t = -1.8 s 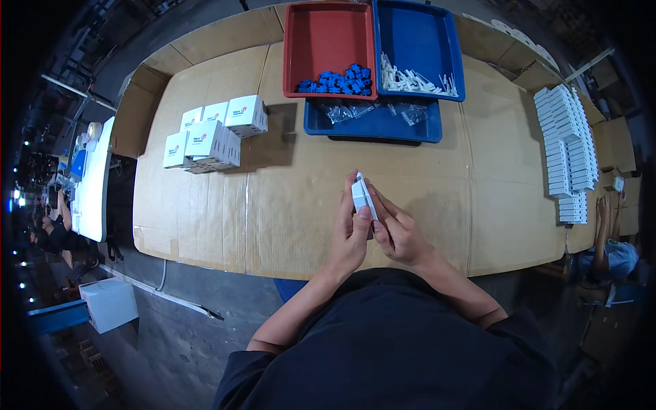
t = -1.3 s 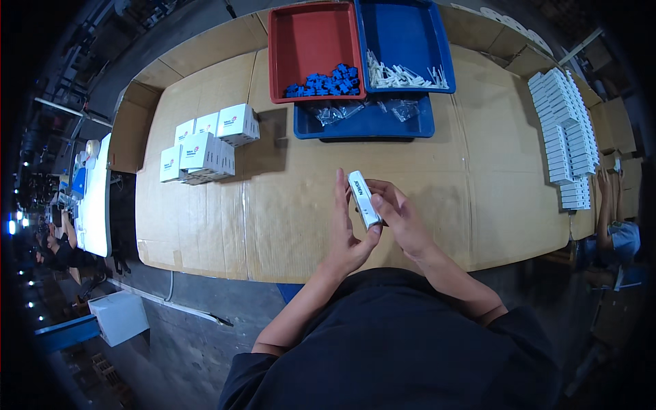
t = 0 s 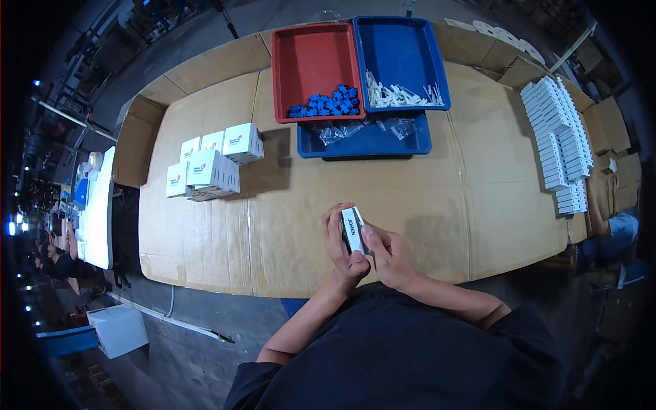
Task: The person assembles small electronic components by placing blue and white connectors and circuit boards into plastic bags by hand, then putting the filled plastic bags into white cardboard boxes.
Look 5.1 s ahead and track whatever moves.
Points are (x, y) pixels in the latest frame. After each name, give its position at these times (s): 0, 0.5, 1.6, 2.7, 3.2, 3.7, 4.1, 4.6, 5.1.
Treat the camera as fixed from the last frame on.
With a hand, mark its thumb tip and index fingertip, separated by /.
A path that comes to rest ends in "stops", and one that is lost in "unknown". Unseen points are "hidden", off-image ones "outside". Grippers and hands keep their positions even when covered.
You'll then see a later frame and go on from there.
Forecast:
white square plastic housing base: (352, 232) (355, 225) (341, 212) (338, 215) (355, 210) (340, 213) (345, 220) (359, 224) (361, 223)
white square plastic lid: (360, 224) (365, 222) (351, 207) (346, 210) (362, 207) (349, 215) (355, 217) (367, 224) (370, 223)
left hand: (364, 254)/(341, 204) (343, 221)/(350, 199) (336, 208)/(334, 188) (336, 211)/(335, 193) (364, 231)/(323, 184) (330, 218)/(327, 187) (338, 227)/(337, 191) (360, 245)/(351, 197) (367, 247)/(343, 195)
right hand: (367, 230)/(352, 228) (363, 259)/(366, 198) (371, 238)/(362, 201) (363, 233)/(353, 210) (365, 221)/(357, 199) (354, 240)/(351, 208) (365, 242)/(361, 210) (374, 215)/(351, 227) (378, 207)/(361, 209)

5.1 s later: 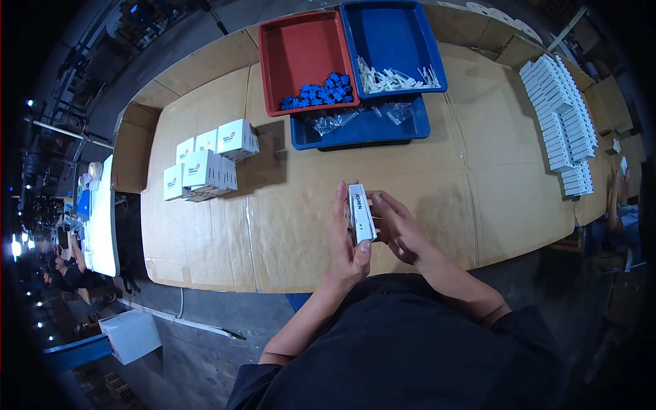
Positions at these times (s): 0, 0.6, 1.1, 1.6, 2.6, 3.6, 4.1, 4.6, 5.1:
white square plastic housing base: (360, 214) (332, 236) (350, 234) (377, 234) (361, 239) (356, 204) stops
white square plastic lid: (369, 213) (333, 229) (358, 230) (394, 234) (425, 222) (406, 211) stops
small clear plastic bag: hidden hidden hidden hidden hidden hidden (385, 108) (380, 200) (381, 205)
left hand: (366, 240)/(339, 186) (368, 244)/(334, 197) (371, 252)/(338, 195) (347, 206)/(378, 197) (358, 264)/(340, 237) (351, 227)/(348, 211) (346, 228)/(338, 211) (366, 193)/(368, 189) (378, 215)/(359, 185)
right hand: (376, 196)/(360, 199) (358, 219)/(339, 222) (365, 220)/(349, 210) (371, 260)/(365, 204) (418, 249)/(423, 235) (394, 120)/(399, 116) (396, 119)/(402, 117) (390, 192)/(388, 194) (382, 201)/(384, 201)

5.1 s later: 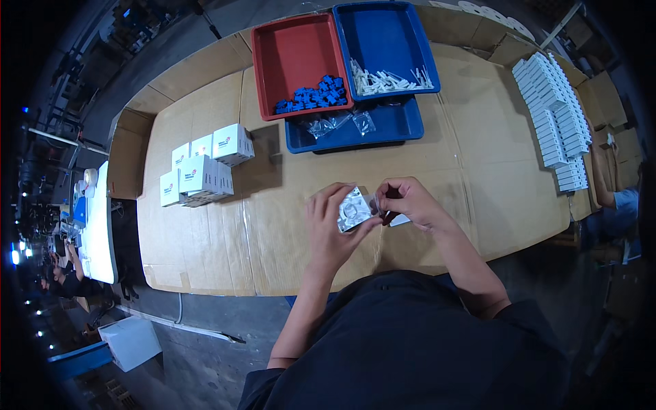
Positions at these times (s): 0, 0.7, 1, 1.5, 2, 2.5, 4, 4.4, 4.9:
small clear plastic bag: (376, 206) (368, 202) (372, 213) (367, 219) (359, 228) (355, 234) (357, 232) (355, 233) (351, 231)
left hand: (373, 217)/(354, 187) (372, 213)/(367, 192) (361, 205)/(377, 203) (360, 205)/(376, 207) (348, 211)/(373, 214) (346, 221)/(367, 221) (347, 220)/(367, 219) (347, 221)/(365, 220) (341, 219)/(361, 216)
right hand: (377, 203)/(379, 202) (381, 193)/(378, 196) (375, 195)/(363, 194) (366, 206)/(354, 200) (385, 141)/(379, 144) (377, 94)/(371, 92) (377, 88)/(378, 85) (376, 87)/(376, 85) (372, 87)/(374, 85)

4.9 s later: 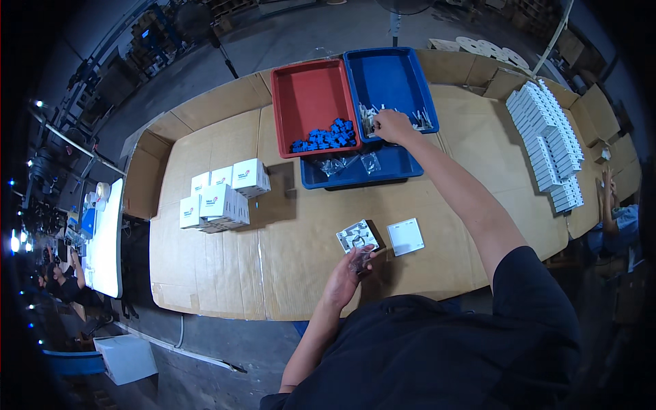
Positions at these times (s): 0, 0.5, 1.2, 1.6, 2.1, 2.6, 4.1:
small clear plastic bag: (360, 261) (348, 247) (364, 250) (363, 252) (363, 252) (358, 259) (367, 251)
small white connector: hidden (393, 140) (388, 230) hidden hidden hidden hidden
small white connector: hidden hidden hidden hidden hidden (386, 107) (385, 230)
left hand: (351, 250)/(369, 248) (331, 242)/(353, 234) (353, 240)/(369, 238) (351, 242)/(365, 241) (348, 243)/(370, 239) (346, 251)/(366, 245) (352, 241)/(369, 239)
right hand: (378, 130)/(381, 127) (388, 148)/(387, 144) (368, 237)/(363, 236) (360, 244)/(362, 248) (375, 197)/(369, 199) (385, 110)/(385, 101) (365, 241)/(361, 245)

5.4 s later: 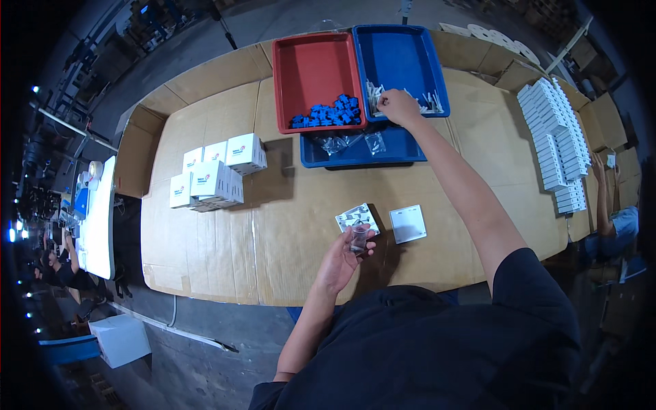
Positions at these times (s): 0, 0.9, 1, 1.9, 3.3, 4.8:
small clear plastic bag: (358, 239) (357, 237) (354, 235) (346, 213) (353, 227) (346, 233)
small white connector: hidden (378, 97) (391, 87) (349, 197) hidden hidden
left hand: (344, 229)/(365, 226) (341, 226)/(364, 225) (337, 226)/(359, 223) (328, 205)/(355, 200) (338, 221)/(357, 219) (327, 230)/(350, 220)
right hand: (380, 107)/(381, 106) (378, 102)/(385, 102) (386, 89)/(392, 89) (356, 195)/(356, 189) (354, 225)/(342, 225) (373, 102)/(376, 99)

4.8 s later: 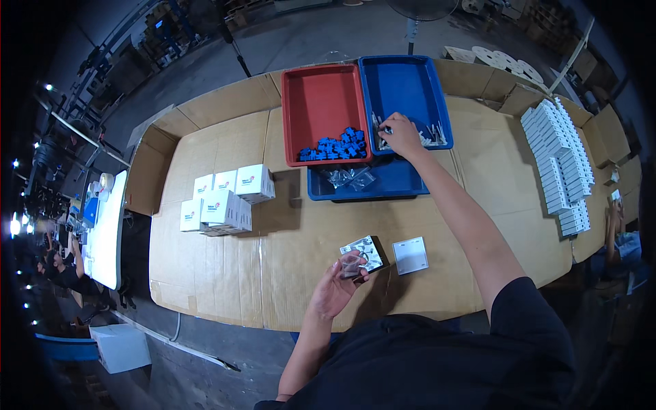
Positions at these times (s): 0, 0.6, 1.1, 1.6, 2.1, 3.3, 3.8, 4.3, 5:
small clear plastic bag: (351, 264) (348, 267) (345, 262) (348, 252) (369, 245) (378, 265) (388, 279) (394, 269) (372, 260)
small white connector: hidden hidden (384, 127) (397, 109) (376, 228) hidden hidden hidden hidden
left hand: (332, 261)/(355, 252) (330, 262)/(351, 252) (327, 256)/(349, 246) (328, 245)/(354, 236) (353, 234)/(377, 230) (370, 259)/(385, 255) (385, 274)/(400, 267) (387, 264)/(402, 259) (359, 251)/(377, 243)
right hand: (381, 134)/(384, 131) (380, 133)/(380, 124) (379, 132)/(383, 130) (402, 109)/(402, 105) (383, 225)/(382, 221) (385, 211)/(378, 212) (376, 113)/(377, 110) (380, 113)/(380, 110) (423, 80)/(420, 76)

